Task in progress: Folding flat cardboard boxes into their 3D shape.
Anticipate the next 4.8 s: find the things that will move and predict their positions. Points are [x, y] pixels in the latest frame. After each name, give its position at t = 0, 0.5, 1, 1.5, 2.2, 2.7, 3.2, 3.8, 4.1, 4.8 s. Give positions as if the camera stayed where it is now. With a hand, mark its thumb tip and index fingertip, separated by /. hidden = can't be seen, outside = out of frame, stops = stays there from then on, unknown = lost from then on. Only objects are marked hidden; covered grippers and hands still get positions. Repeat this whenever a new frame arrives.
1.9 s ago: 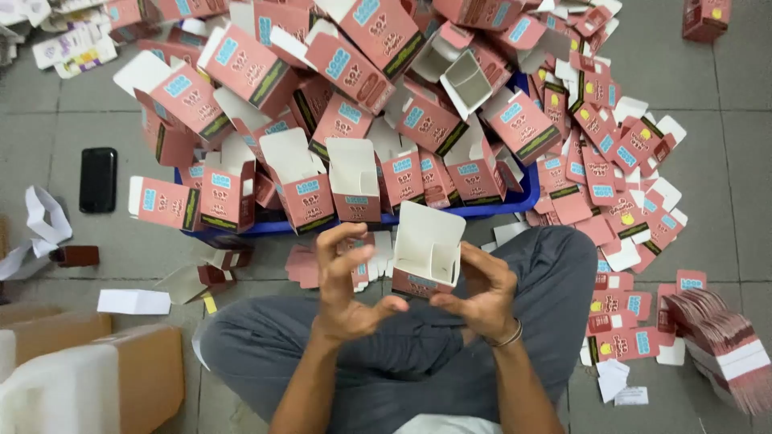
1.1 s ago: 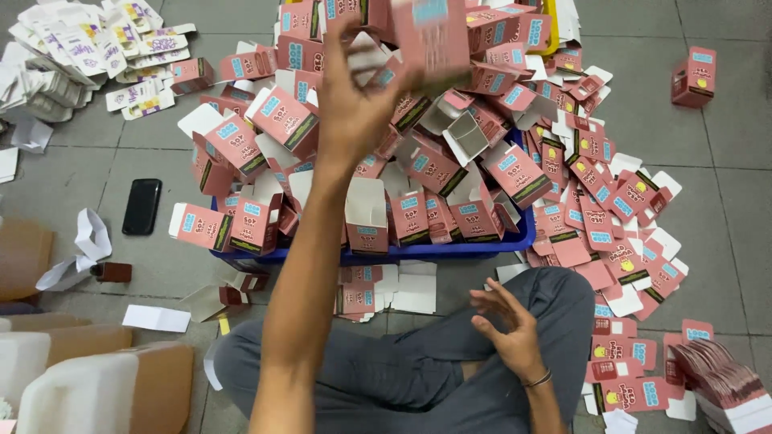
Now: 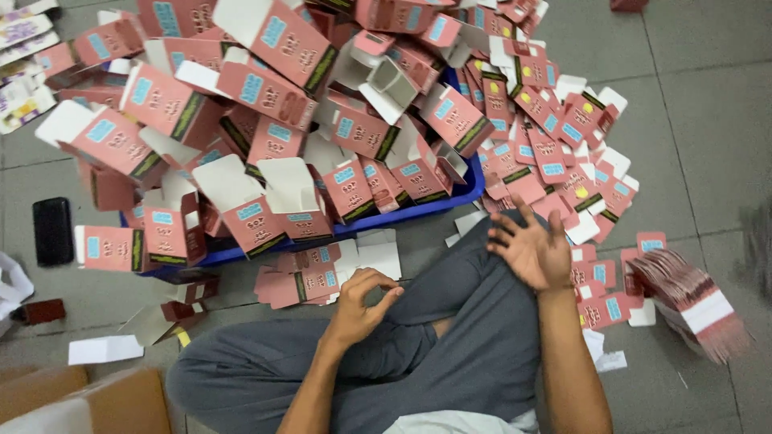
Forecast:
pink cardboard box: [311, 280] [311, 280] [311, 280] [303, 277] [324, 278] [340, 260] [336, 262] [337, 272] [314, 283] [310, 290]
left hand: [399, 288]/[398, 290] [403, 299]/[400, 292] [334, 288]/[337, 249] [330, 282]/[331, 256] [391, 334]/[368, 234] [399, 315]/[366, 205] [400, 325]/[390, 244] [400, 329]/[382, 243] [381, 325]/[364, 260] [360, 278]/[349, 270]
right hand: [561, 211]/[514, 193] [481, 198]/[485, 185] [482, 200]/[487, 190] [479, 202]/[484, 191] [430, 308]/[446, 239] [408, 338]/[407, 239] [409, 335]/[399, 242] [412, 348]/[396, 257] [413, 354]/[374, 258] [422, 360]/[384, 289]

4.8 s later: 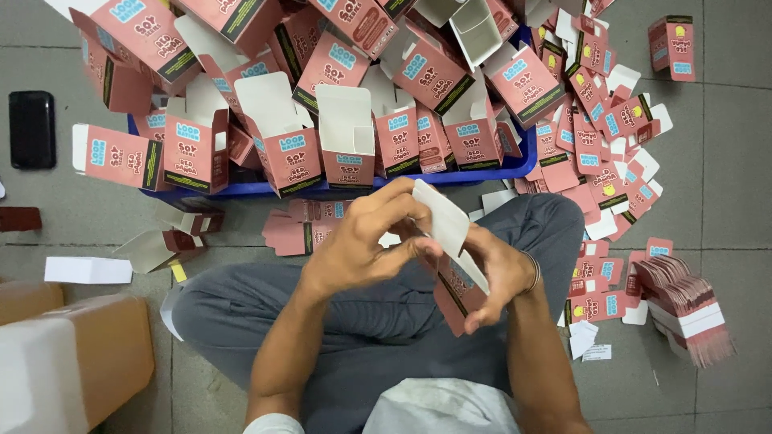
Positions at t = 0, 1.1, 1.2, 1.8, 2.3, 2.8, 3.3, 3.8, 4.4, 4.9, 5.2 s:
pink cardboard box: [452, 256] [467, 250] [468, 246] [465, 238] [496, 204] [462, 224] [389, 189] [419, 213] [437, 251] [430, 252] [426, 255]
left hand: [439, 241]/[423, 230] [451, 264]/[450, 209] [466, 274]/[465, 202] [482, 278]/[459, 232] [457, 288]/[442, 191] [444, 249]/[456, 220] [397, 234]/[370, 180] [419, 252]/[384, 197] [420, 251]/[422, 217] [430, 249]/[425, 224] [429, 238]/[424, 221]
right hand: [465, 332]/[434, 254] [494, 314]/[444, 244] [495, 312]/[453, 248] [483, 311]/[449, 228] [505, 233]/[466, 177] [516, 183]/[441, 176] [438, 250]/[419, 272] [425, 252]/[455, 188] [439, 266]/[469, 218] [431, 257]/[460, 235] [428, 256]/[452, 242]

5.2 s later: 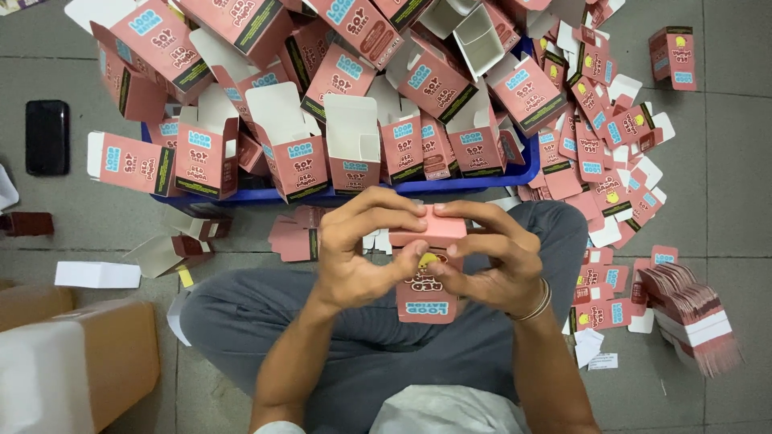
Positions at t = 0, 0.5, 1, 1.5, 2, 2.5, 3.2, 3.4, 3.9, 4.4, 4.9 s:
pink cardboard box: [427, 262] [423, 263] [422, 262] [438, 266] [461, 275] [459, 232] [516, 238] [537, 248] [544, 244] [553, 258] [553, 258]
white cardboard insert: hidden hidden hidden hidden hidden hidden [399, 214] [399, 214] [408, 213] [437, 227] [436, 229]
left hand: [430, 246]/[425, 229] [421, 233]/[423, 225] [423, 233]/[426, 228] [434, 239]/[441, 219] [432, 291]/[442, 194] [429, 235]/[441, 192] [459, 270]/[463, 213] [390, 249]/[403, 204] [386, 230]/[410, 194] [425, 250]/[400, 196] [406, 228]/[402, 209]
right hand: [429, 264]/[453, 250] [424, 267]/[451, 222] [422, 267]/[448, 225] [440, 256]/[470, 225] [470, 229]/[491, 185] [528, 230]/[474, 171] [534, 256]/[535, 269] [557, 251]/[559, 254] [571, 237]/[593, 228] [429, 244]/[433, 217] [432, 225]/[434, 202]

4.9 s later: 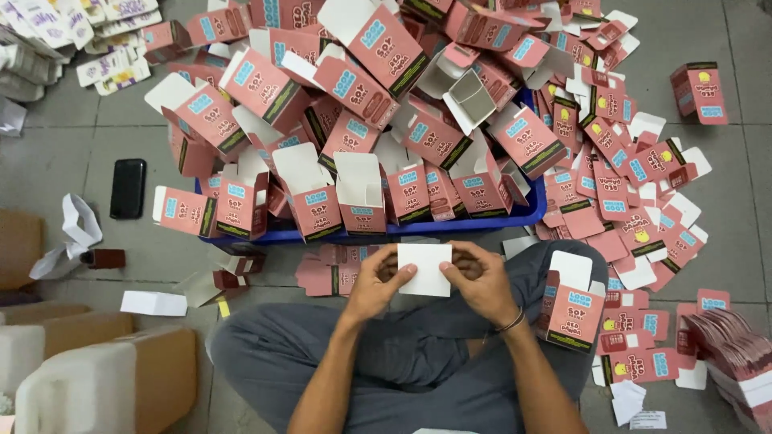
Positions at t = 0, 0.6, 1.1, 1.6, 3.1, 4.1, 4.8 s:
pink cardboard box: [572, 305] [572, 305] [572, 305] [572, 305] [535, 310] [434, 274] [450, 265]
white cardboard insert: [423, 269] [421, 277] [430, 262] [414, 265] [424, 280] [407, 250] [446, 259]
left hand: [415, 269]/[414, 251] [411, 274]/[413, 265] [420, 299]/[417, 271] [412, 286]/[411, 283] [400, 307]/[401, 254] [445, 312]/[428, 258] [456, 317]/[455, 272]
right hand: [442, 266]/[445, 245] [437, 269]/[435, 262] [463, 252]/[456, 237] [428, 282]/[440, 288] [526, 328]/[557, 311] [421, 320]/[480, 276] [428, 322]/[491, 261]

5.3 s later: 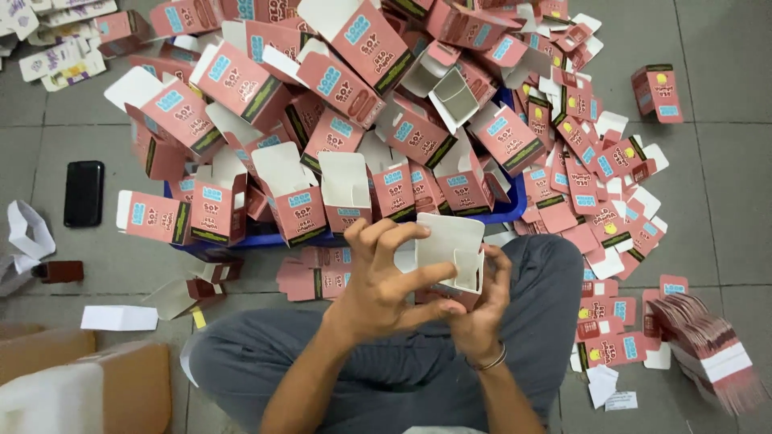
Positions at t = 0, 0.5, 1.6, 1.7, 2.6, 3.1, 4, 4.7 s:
pink cardboard box: [314, 281] [314, 281] [314, 281] [314, 281] [328, 273] [388, 265] [457, 248] [429, 247]
left hand: [462, 314]/[452, 268] [426, 306]/[407, 212] [435, 263]/[431, 242] [430, 278]/[428, 265] [344, 275]/[344, 250] [381, 307]/[371, 246] [448, 293]/[431, 212] [418, 284]/[422, 244]
right hand: [432, 308]/[483, 249] [429, 311]/[491, 252] [520, 274]/[543, 254] [550, 244]/[569, 235] [523, 203]/[542, 195] [521, 217]/[536, 211] [452, 308]/[460, 256] [475, 238]/[427, 231]

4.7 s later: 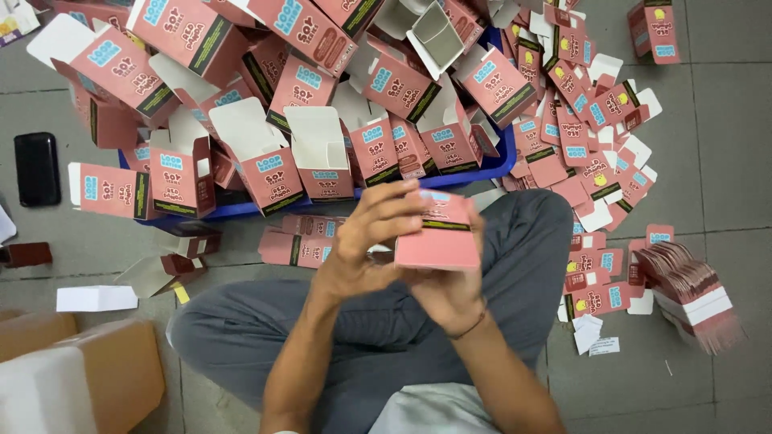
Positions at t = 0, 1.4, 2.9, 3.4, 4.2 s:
pink cardboard box: [437, 231] [399, 275] [399, 278] [399, 275] [397, 269]
left hand: [421, 268]/[425, 223] [399, 266]/[360, 232] [391, 247]/[404, 238] [387, 249]/[400, 243] [410, 245]/[405, 236]
right hand: [480, 210]/[426, 202] [417, 275]/[444, 238] [415, 275]/[432, 239] [415, 279]/[436, 232] [415, 281]/[435, 236]

